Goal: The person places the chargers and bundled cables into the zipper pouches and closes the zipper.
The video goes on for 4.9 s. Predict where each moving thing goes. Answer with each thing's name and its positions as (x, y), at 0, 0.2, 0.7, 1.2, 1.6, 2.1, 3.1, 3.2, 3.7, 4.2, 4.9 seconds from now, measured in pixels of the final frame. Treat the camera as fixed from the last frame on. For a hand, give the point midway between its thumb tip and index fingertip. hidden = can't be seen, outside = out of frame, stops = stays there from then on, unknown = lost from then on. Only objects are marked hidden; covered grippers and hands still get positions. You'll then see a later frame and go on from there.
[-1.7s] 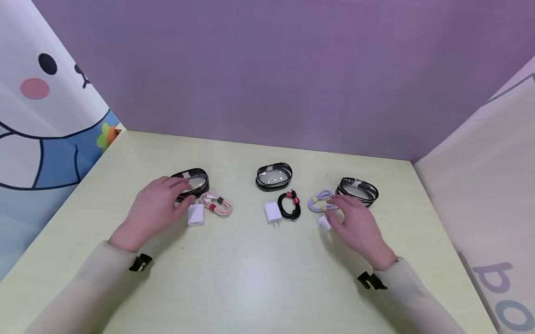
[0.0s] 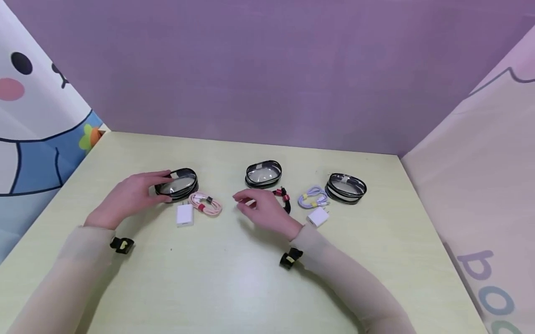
bundled pink cable: (206, 204) (206, 204) (206, 204) (204, 205) (210, 205) (211, 204) (205, 195) (203, 196) (194, 193) (190, 193) (186, 192)
right hand: (234, 202) (227, 200) (215, 199) (213, 205) (219, 202) (219, 201) (213, 194) (210, 193) (206, 187) (203, 191) (199, 187)

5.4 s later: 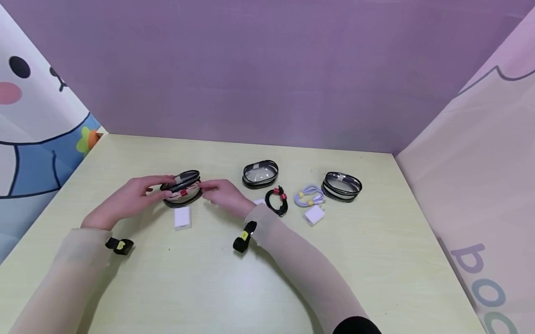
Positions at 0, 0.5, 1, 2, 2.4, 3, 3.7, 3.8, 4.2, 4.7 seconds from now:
white charger: (182, 218) (182, 218) (182, 218) (181, 219) (183, 218) (185, 217) (190, 203) (191, 201) (194, 194) (194, 190)
right hand: (198, 190) (198, 197) (185, 210) (183, 219) (183, 219) (184, 217) (190, 204) (192, 202) (193, 194) (194, 187)

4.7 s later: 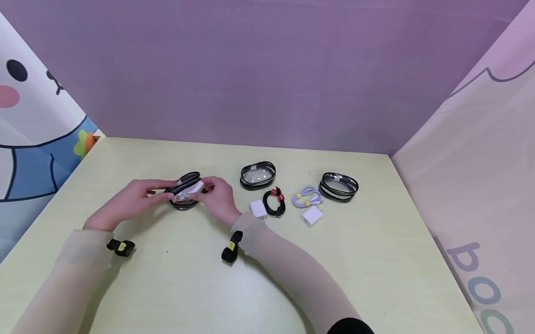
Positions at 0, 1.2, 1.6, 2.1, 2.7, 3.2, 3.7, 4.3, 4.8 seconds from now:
clear zipper pouch with black trim: (184, 190) (185, 190) (187, 190) (188, 191) (189, 194) (205, 203) (223, 223) (243, 240) (248, 247)
white charger: (191, 191) (188, 187) (189, 187) (190, 188) (192, 192) (207, 203) (226, 223) (245, 240) (249, 247)
left hand: (172, 190) (176, 193) (176, 188) (184, 192) (185, 199) (200, 211) (219, 230) (236, 248) (240, 254)
right hand: (192, 188) (195, 191) (204, 190) (208, 190) (224, 198) (251, 203) (261, 225) (264, 227) (263, 233)

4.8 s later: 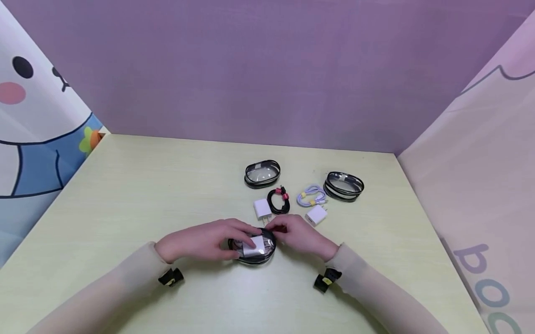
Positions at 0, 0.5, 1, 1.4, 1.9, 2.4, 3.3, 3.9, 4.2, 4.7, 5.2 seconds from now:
left hand: (244, 253) (244, 252) (244, 252) (244, 252) (250, 253) (250, 250) (250, 250) (250, 248) (250, 250) (248, 248) (251, 243)
right hand: (267, 233) (271, 235) (271, 235) (269, 232) (269, 227) (271, 228) (279, 239) (277, 248) (274, 254) (276, 240) (273, 231)

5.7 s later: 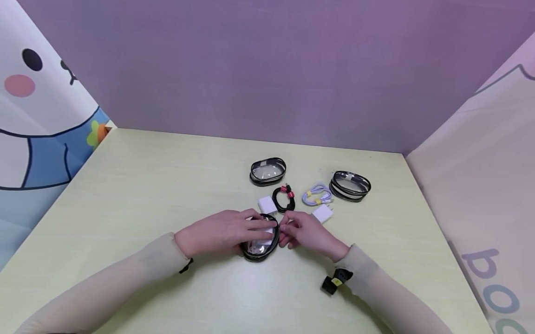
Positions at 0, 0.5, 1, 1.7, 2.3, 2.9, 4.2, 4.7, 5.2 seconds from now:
right hand: (279, 231) (281, 232) (283, 240) (275, 257) (287, 243) (286, 230) (292, 241) (289, 250) (291, 242)

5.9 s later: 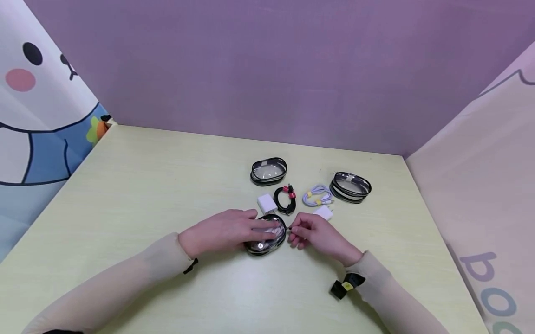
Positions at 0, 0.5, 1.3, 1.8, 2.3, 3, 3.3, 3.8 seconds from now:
clear zipper pouch with black trim: (265, 235) (265, 234) (264, 235) (252, 235) (234, 220) (215, 205) (209, 200) (200, 190)
left hand: (261, 235) (261, 235) (260, 241) (250, 247) (234, 232) (213, 216) (207, 207) (195, 199)
right hand: (290, 233) (289, 240) (287, 240) (289, 237) (293, 235) (298, 234) (299, 232) (302, 226)

